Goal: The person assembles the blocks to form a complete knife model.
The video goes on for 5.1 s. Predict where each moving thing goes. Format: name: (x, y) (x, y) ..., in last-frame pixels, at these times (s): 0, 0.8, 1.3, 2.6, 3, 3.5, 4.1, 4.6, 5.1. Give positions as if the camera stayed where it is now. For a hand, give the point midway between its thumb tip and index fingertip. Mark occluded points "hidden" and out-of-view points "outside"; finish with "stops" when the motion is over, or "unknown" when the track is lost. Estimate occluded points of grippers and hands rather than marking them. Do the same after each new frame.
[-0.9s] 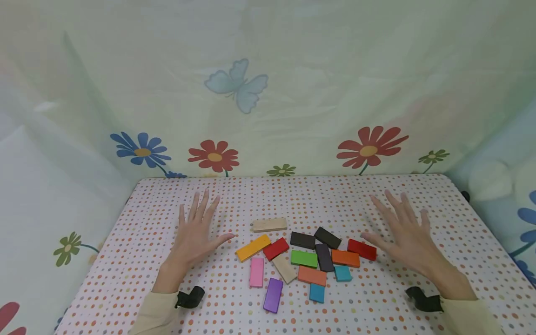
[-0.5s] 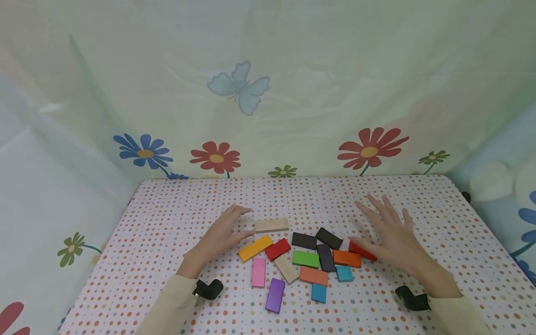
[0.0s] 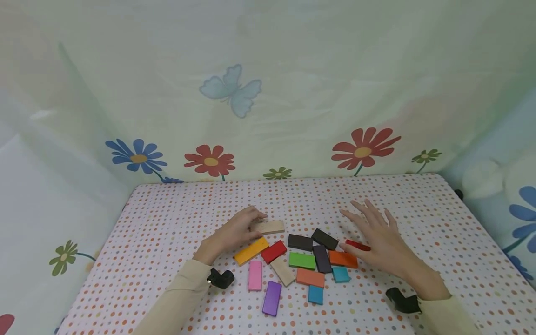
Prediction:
long natural wood block: (268, 227) (251, 224) (242, 223) stops
long yellow block: (251, 250) (251, 250) (251, 250) (249, 251) (250, 251) (266, 227) (273, 219) stops
left hand: (277, 225) (260, 225) (251, 224) (249, 223) (249, 223) (250, 223) stops
right hand: (353, 229) (343, 229) (326, 230) (261, 254) (259, 253) (276, 231) (283, 221) stops

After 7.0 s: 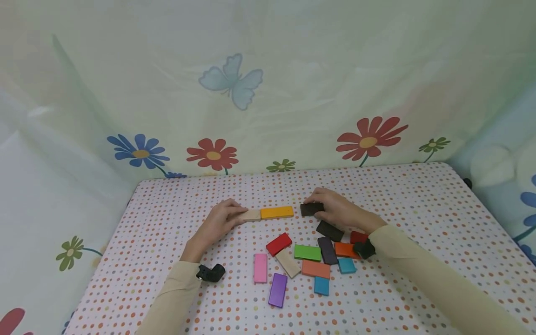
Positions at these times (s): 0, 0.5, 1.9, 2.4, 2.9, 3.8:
black block: (330, 231) (330, 231) (329, 230) (331, 229) (334, 227) (327, 209)
right hand: (320, 210) (312, 211) (334, 229) (337, 230) (341, 229) (334, 209)

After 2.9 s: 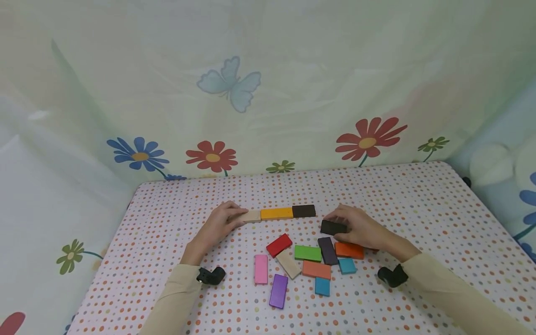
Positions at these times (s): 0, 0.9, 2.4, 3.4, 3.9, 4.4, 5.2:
black block: (334, 227) (327, 209) stops
red block: (361, 239) (361, 239) (367, 241) (355, 209) stops
right hand: (341, 229) (334, 209) (370, 242) (362, 211) (356, 209) (354, 208) (354, 253)

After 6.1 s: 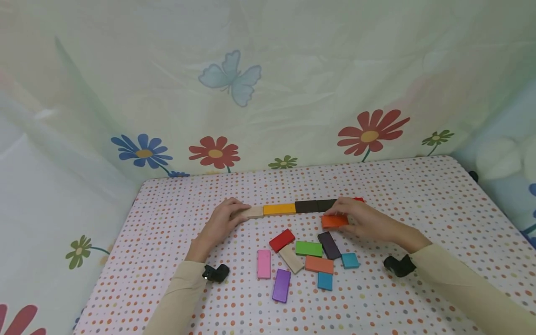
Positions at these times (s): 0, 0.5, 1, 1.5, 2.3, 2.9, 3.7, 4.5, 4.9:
bright orange block: (334, 221) (314, 214) (314, 216) (314, 215) (313, 216) (313, 216) hidden hidden hidden
dark purple-brown block: (329, 246) (329, 246) (329, 246) (329, 246) (329, 245) (328, 241) (310, 222) (290, 218) (290, 218)
right hand: (342, 224) (323, 216) (324, 218) (324, 219) (327, 233) (333, 244) (319, 223) (296, 219) (298, 220)

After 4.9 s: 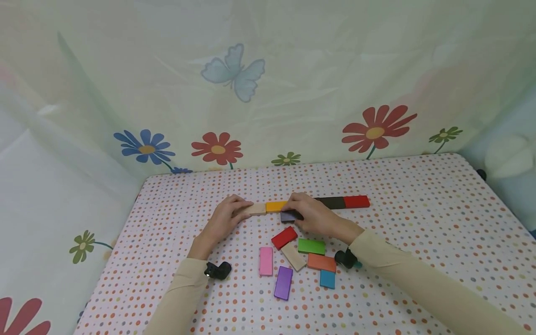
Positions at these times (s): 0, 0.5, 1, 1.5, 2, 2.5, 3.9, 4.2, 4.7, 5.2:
green block: (312, 246) (312, 246) (312, 246) (312, 246) (311, 244) (316, 235) (317, 226) (320, 224) (325, 221) hidden
red block: (284, 237) (284, 237) (284, 237) (284, 237) (284, 237) (284, 237) (284, 237) (284, 238) (284, 240) (294, 227)
right hand: (300, 218) (302, 215) (316, 219) (319, 249) (319, 247) (325, 238) (321, 230) (299, 240) (296, 241) (304, 231)

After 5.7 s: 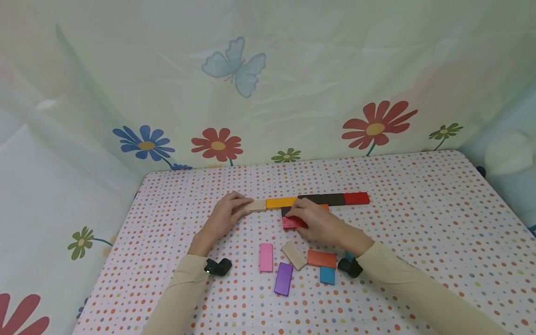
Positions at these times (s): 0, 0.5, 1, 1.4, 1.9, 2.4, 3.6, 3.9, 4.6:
pink block: (265, 257) (265, 257) (265, 257) (265, 257) (265, 257) (265, 257) (264, 261) (268, 252) (297, 232)
right hand: (304, 225) (304, 225) (309, 217) (303, 243) (299, 255) (299, 255) (276, 262) (279, 254) (307, 237)

